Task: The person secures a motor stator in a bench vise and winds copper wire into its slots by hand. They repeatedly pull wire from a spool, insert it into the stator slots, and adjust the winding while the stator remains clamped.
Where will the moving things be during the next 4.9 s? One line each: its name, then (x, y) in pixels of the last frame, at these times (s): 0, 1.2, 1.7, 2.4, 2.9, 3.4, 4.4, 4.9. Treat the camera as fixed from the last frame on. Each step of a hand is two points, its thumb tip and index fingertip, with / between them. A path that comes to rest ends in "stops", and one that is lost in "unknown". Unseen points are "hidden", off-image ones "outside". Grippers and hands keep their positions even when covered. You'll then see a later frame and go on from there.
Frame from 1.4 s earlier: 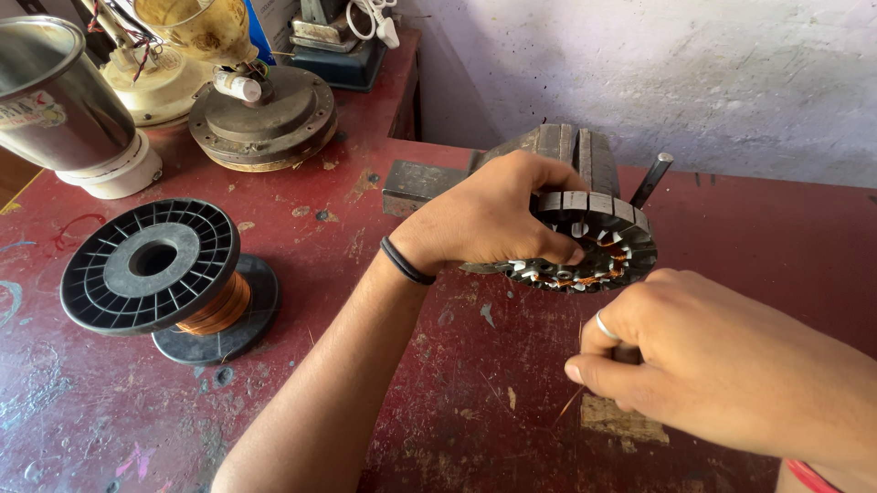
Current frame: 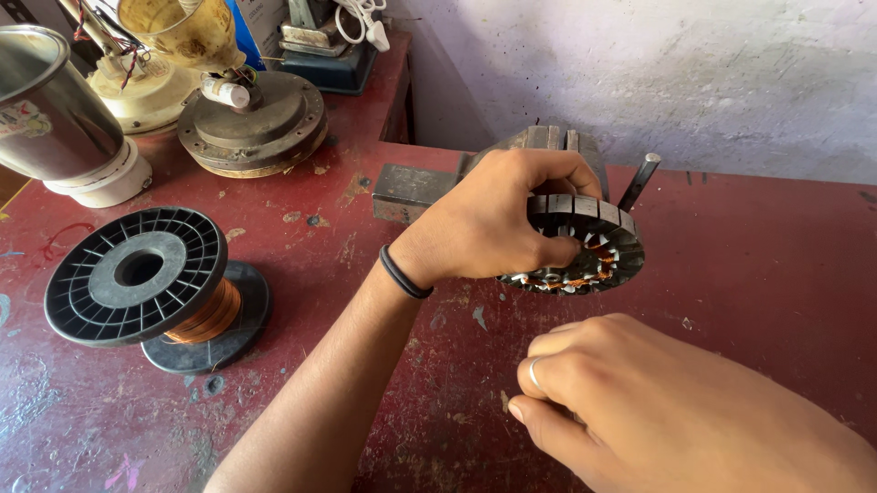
thin copper wire strand: hidden hidden (492, 437) (575, 343) (576, 342) (593, 366) (607, 199) (607, 195)
left hand: (574, 249)/(587, 207) (565, 252)/(615, 202) (571, 274)/(521, 279) (523, 329)/(521, 335) (570, 305)/(593, 288) (566, 272)/(597, 253) (576, 219)/(581, 196) (545, 206)/(596, 189)
right hand: (524, 416)/(572, 434) outside outside (608, 375)/(629, 360) (605, 346)/(620, 352) (609, 350)/(623, 343) (628, 192)/(637, 181) (625, 192)/(632, 181)

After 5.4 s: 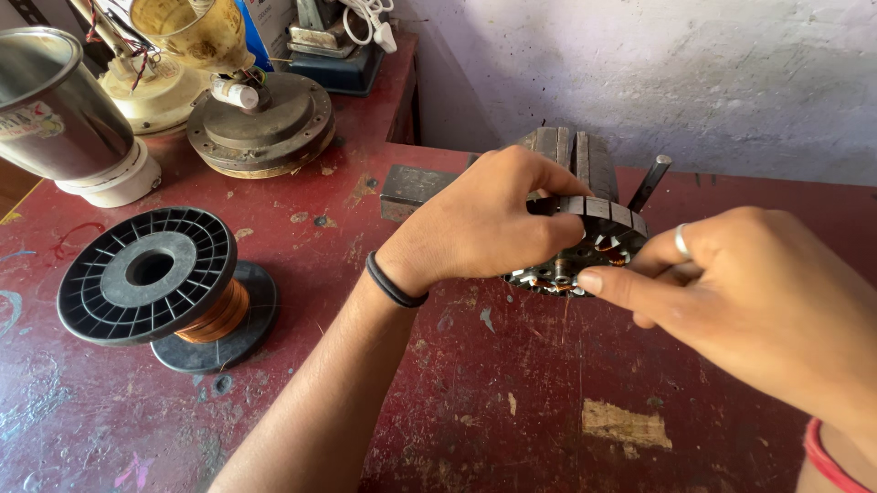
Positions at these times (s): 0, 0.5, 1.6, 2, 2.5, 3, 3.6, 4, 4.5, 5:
slotted motor stator: (575, 246) (572, 245) (580, 245) (585, 249) (616, 242) (723, 171) outside outside outside outside
thin copper wire strand: (581, 296) (579, 316) (521, 333) (499, 340) (593, 348) (565, 342) (550, 306) (608, 396) (625, 420) (629, 282)
left hand: (565, 227)/(581, 210) (564, 232)/(579, 223) (576, 241)/(611, 190) (588, 252)/(603, 187) (585, 257)/(615, 206) (637, 251)/(674, 172) (576, 310)/(569, 237) (602, 486)/(619, 482) outside outside
right hand: (596, 285)/(637, 309) (597, 313)/(618, 326) (544, 407)/(588, 417) (490, 440)/(517, 436) outside (677, 265)/(700, 162) (702, 227)/(711, 157) (689, 229)/(697, 179) (760, 229)/(811, 184) (681, 271)/(639, 267)

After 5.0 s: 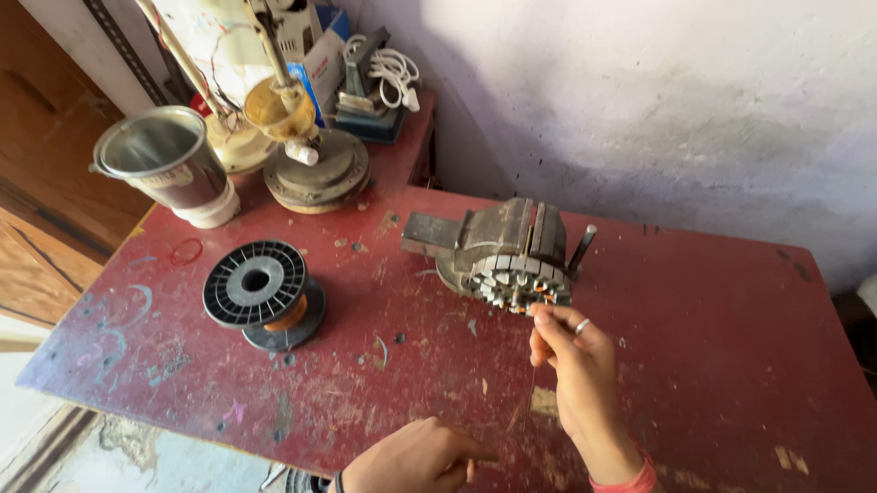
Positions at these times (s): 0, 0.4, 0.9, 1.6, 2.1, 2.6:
thin copper wire strand: (529, 320) (520, 356) (528, 324) (523, 278) (516, 277) (512, 284)
left hand: (465, 469)/(495, 456) (502, 363)/(527, 335) (511, 316)/(513, 309) (512, 291)/(512, 296) (512, 293)/(513, 304) (509, 308)/(509, 306)
right hand: (542, 318)/(528, 313) (517, 376)/(512, 371) (543, 336)/(537, 330) (540, 261)/(538, 252) (528, 258)/(525, 253) (524, 261)/(521, 262)

